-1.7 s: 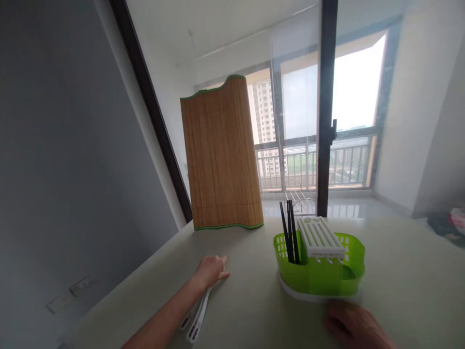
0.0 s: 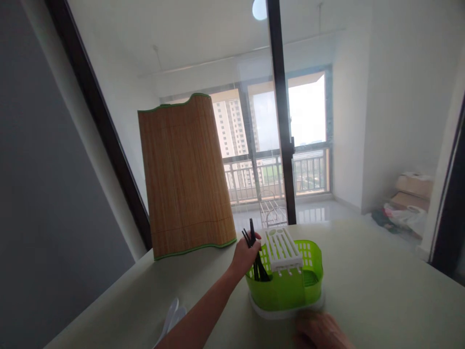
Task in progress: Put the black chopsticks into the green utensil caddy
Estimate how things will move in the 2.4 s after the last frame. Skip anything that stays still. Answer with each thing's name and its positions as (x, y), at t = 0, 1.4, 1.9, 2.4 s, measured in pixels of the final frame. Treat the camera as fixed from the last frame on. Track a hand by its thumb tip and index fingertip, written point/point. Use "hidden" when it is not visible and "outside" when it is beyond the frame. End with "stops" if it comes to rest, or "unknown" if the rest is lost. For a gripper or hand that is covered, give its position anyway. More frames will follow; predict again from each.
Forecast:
pair of black chopsticks: (256, 254) (128, 343) (133, 345) (133, 347)
pair of black chopsticks: (258, 254) (128, 343) (133, 345) (133, 348)
pair of black chopsticks: (254, 254) (128, 343) (133, 345) (133, 347)
left hand: (259, 242)/(259, 241) (164, 290)/(151, 313) (149, 323)/(148, 328) (151, 321)/(146, 320)

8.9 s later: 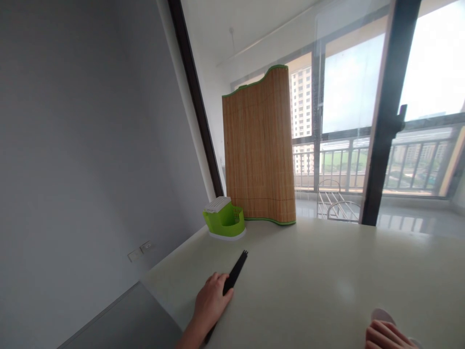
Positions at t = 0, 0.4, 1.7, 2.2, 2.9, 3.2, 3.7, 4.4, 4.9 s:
green utensil caddy: (225, 220) (225, 220) (226, 219) (287, 231) (358, 255) (360, 259) stops
pair of black chopsticks: (225, 289) (307, 319) (353, 317) (353, 317) (353, 317) (353, 317) (332, 318) (309, 273) (319, 277)
pair of black chopsticks: (225, 289) (308, 319) (375, 319) stops
pair of black chopsticks: (225, 289) (310, 319) (380, 321) stops
left hand: (228, 289)/(230, 280) (299, 348)/(293, 323) (235, 225)/(235, 230) (308, 242)/(308, 244) (401, 297)/(397, 300) (329, 300)/(323, 308) (323, 311)/(323, 308) (309, 266)/(310, 260) (313, 267)/(315, 266)

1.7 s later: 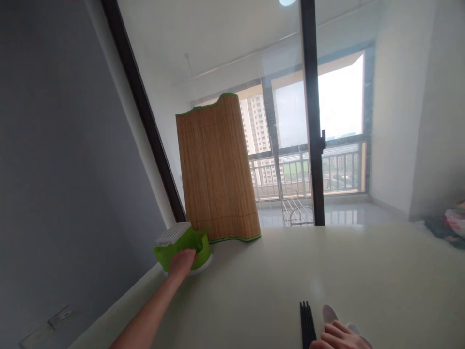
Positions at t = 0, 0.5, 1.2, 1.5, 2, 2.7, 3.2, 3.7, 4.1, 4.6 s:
green utensil caddy: (183, 250) (251, 250) (310, 260) stops
pair of black chopsticks: (307, 328) (307, 328) (307, 328) (307, 328) (292, 338) (264, 296) (270, 297) (259, 267) (281, 228) (293, 233)
left hand: (195, 255)/(196, 261) (270, 257)/(271, 259) (342, 292)/(340, 295) (292, 316)/(289, 327) (289, 331)/(290, 327) (269, 286)/(270, 278) (271, 286)/(273, 285) (260, 264)/(259, 262) (280, 221)/(280, 220) (290, 228)/(289, 232)

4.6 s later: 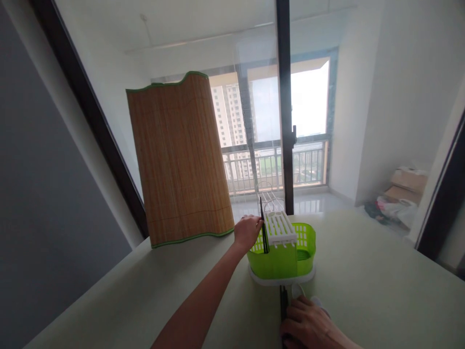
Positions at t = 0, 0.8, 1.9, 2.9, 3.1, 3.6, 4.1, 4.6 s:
pair of black chopsticks: (284, 316) (282, 327) (230, 310) (241, 290) (243, 291) (217, 228) (257, 227) (260, 226)
left hand: (262, 220)/(261, 224) (278, 332)/(280, 331) (242, 310)/(247, 304) (240, 278)/(245, 274) (245, 282)/(249, 280) (224, 232)/(222, 225) (257, 222)/(258, 220) (258, 232)/(257, 223)

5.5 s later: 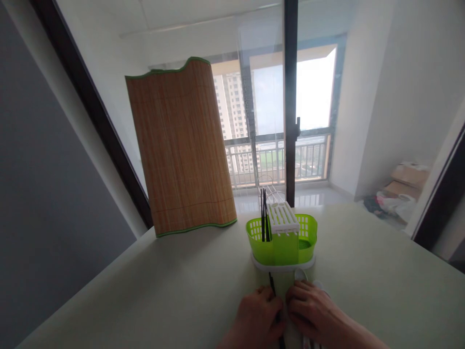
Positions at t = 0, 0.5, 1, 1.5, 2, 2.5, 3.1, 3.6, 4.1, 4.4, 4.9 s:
pair of black chopsticks: (277, 308) (224, 307) (235, 267) (243, 268) (282, 285) (291, 285) (253, 211) (260, 216) stops
left hand: (281, 323)/(280, 314) (234, 295)/(242, 294) (237, 264)/(240, 263) (242, 266)/(245, 262) (283, 286)/(286, 284) (292, 300)/(296, 295) (253, 208)/(250, 211) (261, 218)/(258, 218) (286, 283)/(287, 283) (308, 312)/(300, 305) (300, 298)/(298, 291)
right hand: (290, 317)/(292, 321) (292, 315)/(292, 321) (292, 315)/(293, 321) (293, 313)/(293, 319) (286, 316)/(285, 315) (287, 319)/(289, 317) (295, 299)/(292, 304) (297, 295)/(292, 299) (310, 265)/(305, 266) (305, 273)/(304, 270) (304, 270)/(303, 275)

